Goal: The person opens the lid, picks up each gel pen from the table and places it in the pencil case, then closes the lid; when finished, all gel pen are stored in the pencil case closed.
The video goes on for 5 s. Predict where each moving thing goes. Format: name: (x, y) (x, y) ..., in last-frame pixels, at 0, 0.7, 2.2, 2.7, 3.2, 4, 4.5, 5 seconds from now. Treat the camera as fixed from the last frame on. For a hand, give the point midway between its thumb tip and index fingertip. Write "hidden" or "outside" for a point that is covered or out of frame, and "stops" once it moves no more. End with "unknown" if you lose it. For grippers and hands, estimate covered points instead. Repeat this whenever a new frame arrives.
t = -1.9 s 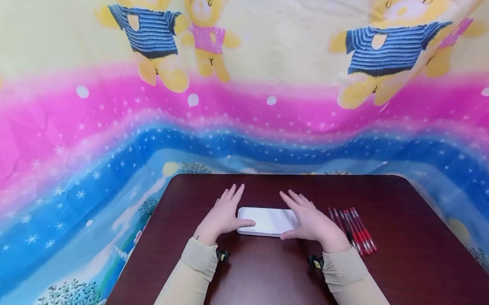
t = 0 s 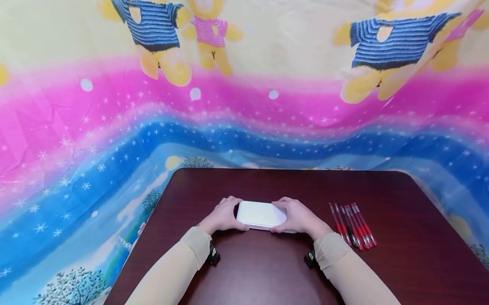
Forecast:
white pencil case: (265, 215) (266, 216) (270, 208) stops
red gel pen: (365, 225) (365, 225) (365, 225) (365, 225) (365, 225) (365, 225) (364, 223) (360, 212)
right hand: (273, 217) (274, 216) (296, 183) (298, 188) (316, 187) (371, 228) (371, 229) (365, 218)

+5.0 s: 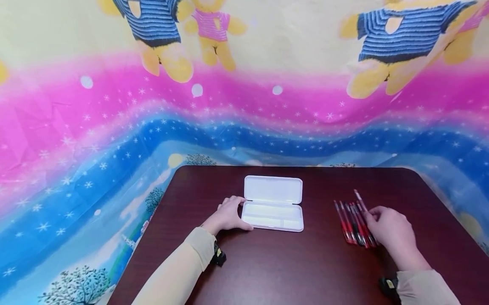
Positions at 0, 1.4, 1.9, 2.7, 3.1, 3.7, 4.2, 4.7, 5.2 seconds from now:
red gel pen: (366, 211) (275, 211) stops
red gel pen: (367, 224) (367, 224) (367, 224) (367, 224) (368, 220) (366, 212) (314, 204) (280, 207) (277, 208)
right hand: (371, 216) (280, 213) (309, 199) (374, 219) (374, 221) (372, 217) (319, 207) (287, 210) (282, 210)

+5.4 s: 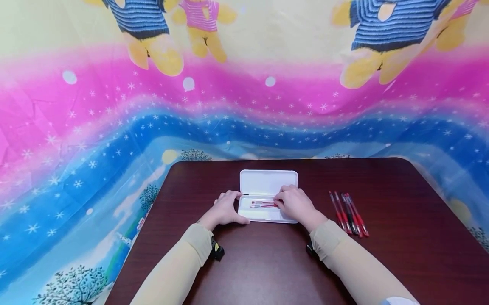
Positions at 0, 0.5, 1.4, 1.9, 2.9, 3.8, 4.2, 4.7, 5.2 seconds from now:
red gel pen: (358, 215) (358, 215) (358, 215) (357, 214) (310, 195) (272, 202) stops
right hand: (277, 203) (294, 198) (364, 214) (364, 218) (315, 197) (278, 204) (278, 205) (302, 194) (360, 209)

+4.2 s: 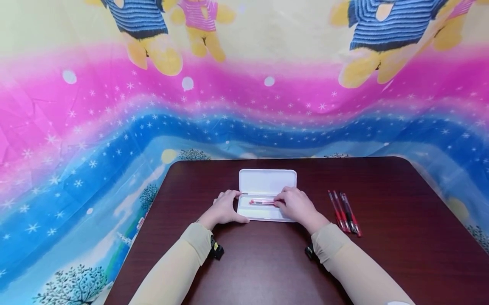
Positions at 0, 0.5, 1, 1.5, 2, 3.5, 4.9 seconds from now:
red gel pen: (352, 215) (352, 215) (352, 215) (352, 215) (358, 213) (271, 201) (273, 201)
right hand: (277, 204) (301, 193) (358, 207) (361, 216) (363, 219) (274, 203) (339, 195)

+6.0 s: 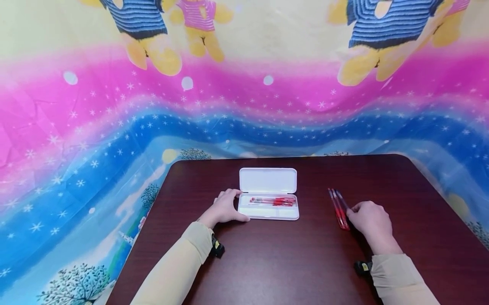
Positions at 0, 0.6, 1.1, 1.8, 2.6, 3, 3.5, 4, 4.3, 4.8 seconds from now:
black gel pen: (348, 209) (318, 191) (275, 195) (272, 202) stops
red gel pen: (341, 209) (341, 209) (341, 209) (341, 209) (341, 209) (339, 209) (342, 209) (342, 202) (316, 191) (275, 197)
right hand: (355, 213) (325, 197) (282, 199) (280, 203) (350, 210) (350, 215) (351, 217) (350, 210) (325, 196) (284, 200)

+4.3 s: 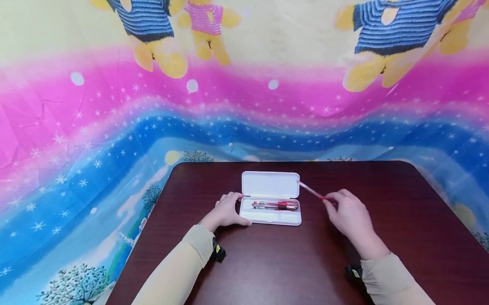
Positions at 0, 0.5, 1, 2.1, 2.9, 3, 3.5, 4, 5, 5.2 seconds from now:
red gel pen: (319, 196) (277, 201) (275, 203) (276, 203) (276, 203) (276, 203) (276, 203) (276, 203) hidden hidden
red gel pen: (339, 215) (339, 215) (339, 215) (339, 215) (338, 214) (338, 214) (329, 206) (291, 194) (275, 202) (275, 203)
right hand: (328, 201) (286, 205) (283, 207) (343, 222) (342, 224) (342, 224) (337, 215) (304, 200) (282, 207) (282, 207)

